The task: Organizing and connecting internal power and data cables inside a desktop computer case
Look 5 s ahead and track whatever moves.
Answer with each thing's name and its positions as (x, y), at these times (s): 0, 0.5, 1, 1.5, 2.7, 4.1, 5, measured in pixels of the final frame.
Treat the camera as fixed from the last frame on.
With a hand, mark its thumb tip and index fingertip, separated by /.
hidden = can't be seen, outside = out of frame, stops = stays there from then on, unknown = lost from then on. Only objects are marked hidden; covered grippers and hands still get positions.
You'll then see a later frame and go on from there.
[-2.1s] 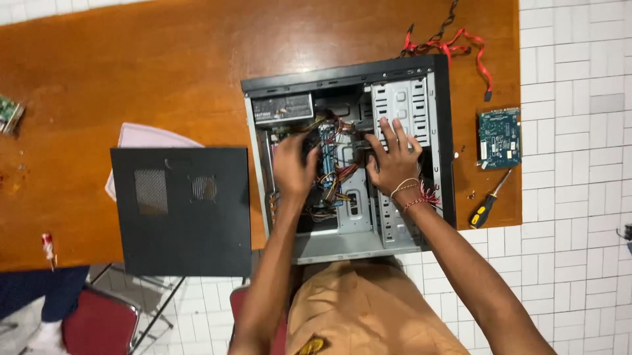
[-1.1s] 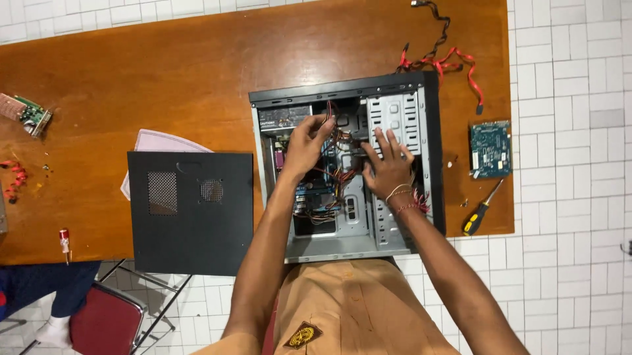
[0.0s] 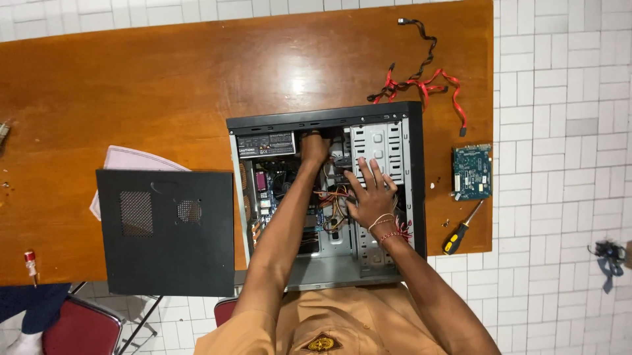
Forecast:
multicolored power cable bundle with black connectors: (324, 158) (331, 160) (328, 166) (329, 165) (327, 199) (300, 240) (294, 229)
left hand: (328, 139)/(325, 141) (340, 151)/(330, 148) (331, 142)/(327, 144) (333, 143)/(326, 147) (327, 206)/(325, 195) (253, 208)/(255, 190) (310, 249)/(308, 228)
right hand: (349, 195)/(345, 172) (349, 191)/(345, 170) (349, 191)/(344, 170) (348, 195)/(345, 169) (339, 197)/(334, 180) (320, 249)/(315, 233) (301, 244)/(311, 238)

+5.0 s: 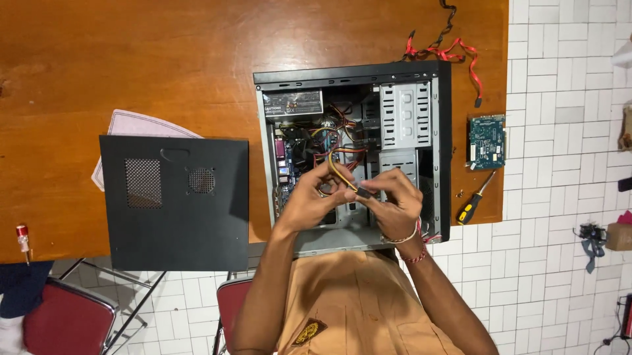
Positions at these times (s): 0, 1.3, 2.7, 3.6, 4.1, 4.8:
multicolored power cable bundle with black connectors: (342, 176) (390, 333) (340, 134) (349, 110) (394, 47) (418, 74)
left hand: (357, 196)/(353, 176) (399, 329)/(412, 317) (333, 140)/(336, 139) (339, 124)/(339, 118) (353, 99)/(350, 75) (348, 124)/(343, 119)
right hand: (350, 190)/(361, 183) outside/(411, 350) (344, 125)/(341, 123) (362, 83)/(363, 77) (430, 6)/(436, 0) (496, 42)/(505, 37)

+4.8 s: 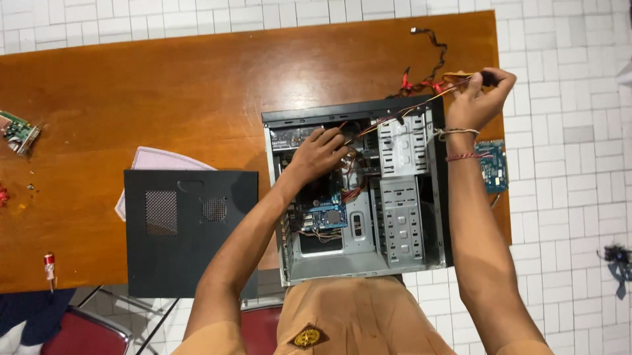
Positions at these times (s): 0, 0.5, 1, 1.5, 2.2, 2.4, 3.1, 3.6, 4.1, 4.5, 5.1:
multicolored power cable bundle with black connectors: (410, 106) (398, 122) (410, 91) (456, 87) (432, 114) (422, 119) (346, 179) (345, 214) (303, 251) (297, 265) (339, 276)
left hand: (349, 153)/(344, 149) (330, 166)/(325, 172) (324, 178)/(339, 169) (352, 142)/(346, 151) (339, 144)/(337, 144) (336, 146)/(341, 138) (355, 197)/(360, 183) (344, 224)/(355, 228) (278, 250)/(285, 244) (242, 285)/(263, 268) (275, 268)/(295, 250)
right hand: (478, 76)/(485, 72) (438, 96)/(436, 97) (503, 75)/(500, 68) (605, 4)/outside (532, 129)/(545, 138) (490, 175)/(499, 180) (357, 195)/(361, 183) (354, 215)/(350, 202) (325, 289)/(311, 258) (321, 270)/(326, 230) (387, 256)/(371, 256)

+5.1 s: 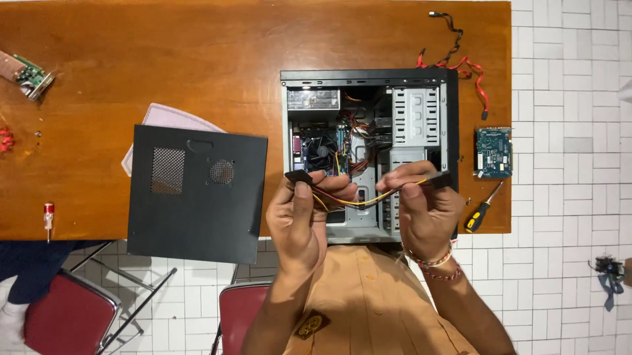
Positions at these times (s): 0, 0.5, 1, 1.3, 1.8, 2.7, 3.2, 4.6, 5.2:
multicolored power cable bundle with black connectors: (360, 201) (364, 192) (343, 178) (357, 147) (358, 129) (355, 126) (362, 128) stops
left hand: (300, 186)/(319, 174) (300, 179)/(318, 170) (290, 139)/(305, 138) (347, 108)/(353, 112) (358, 120)/(339, 74) (353, 120)/(355, 118) (361, 121)/(365, 116) (364, 123)/(369, 124) (364, 125)/(365, 120)
right hand: (409, 183)/(391, 187) (413, 182)/(402, 183) (366, 188)/(363, 179) (377, 159)/(373, 149) (372, 142)/(370, 138) (404, 96)/(406, 95) (398, 92)/(404, 90) (397, 93)/(404, 89) (396, 99)/(408, 90)

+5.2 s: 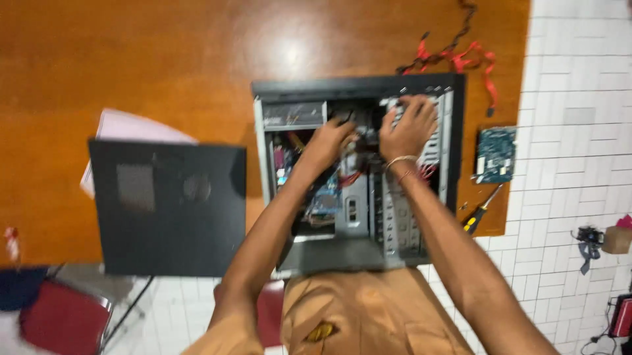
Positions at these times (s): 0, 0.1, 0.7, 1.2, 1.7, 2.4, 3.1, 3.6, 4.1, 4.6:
multicolored power cable bundle with black connectors: (350, 136) (350, 139) (348, 136) (350, 143) (342, 166) (356, 136) (350, 136) (356, 136) (352, 135) (351, 140)
left hand: (353, 138)/(355, 130) (354, 139)/(357, 134) (351, 140)/(358, 137) (337, 167)/(337, 139) (337, 181)/(328, 166) (360, 125)/(363, 117) (336, 112)/(337, 107) (362, 123)/(363, 116) (355, 112)/(359, 111) (360, 118)/(356, 119)
right hand: (391, 112)/(405, 102) (392, 111)/(401, 103) (391, 110)/(401, 102) (391, 116)/(402, 107) (389, 122)/(400, 116) stops

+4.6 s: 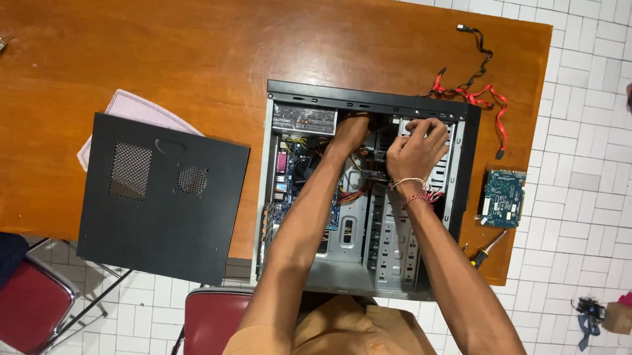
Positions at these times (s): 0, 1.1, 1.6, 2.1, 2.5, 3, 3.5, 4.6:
left hand: (370, 135)/(365, 136) (369, 136)/(364, 137) (366, 135)/(365, 139) (370, 137)/(365, 141) (369, 133)/(366, 137) (366, 127)/(366, 134) (365, 123)/(361, 129) (366, 130)/(366, 134)

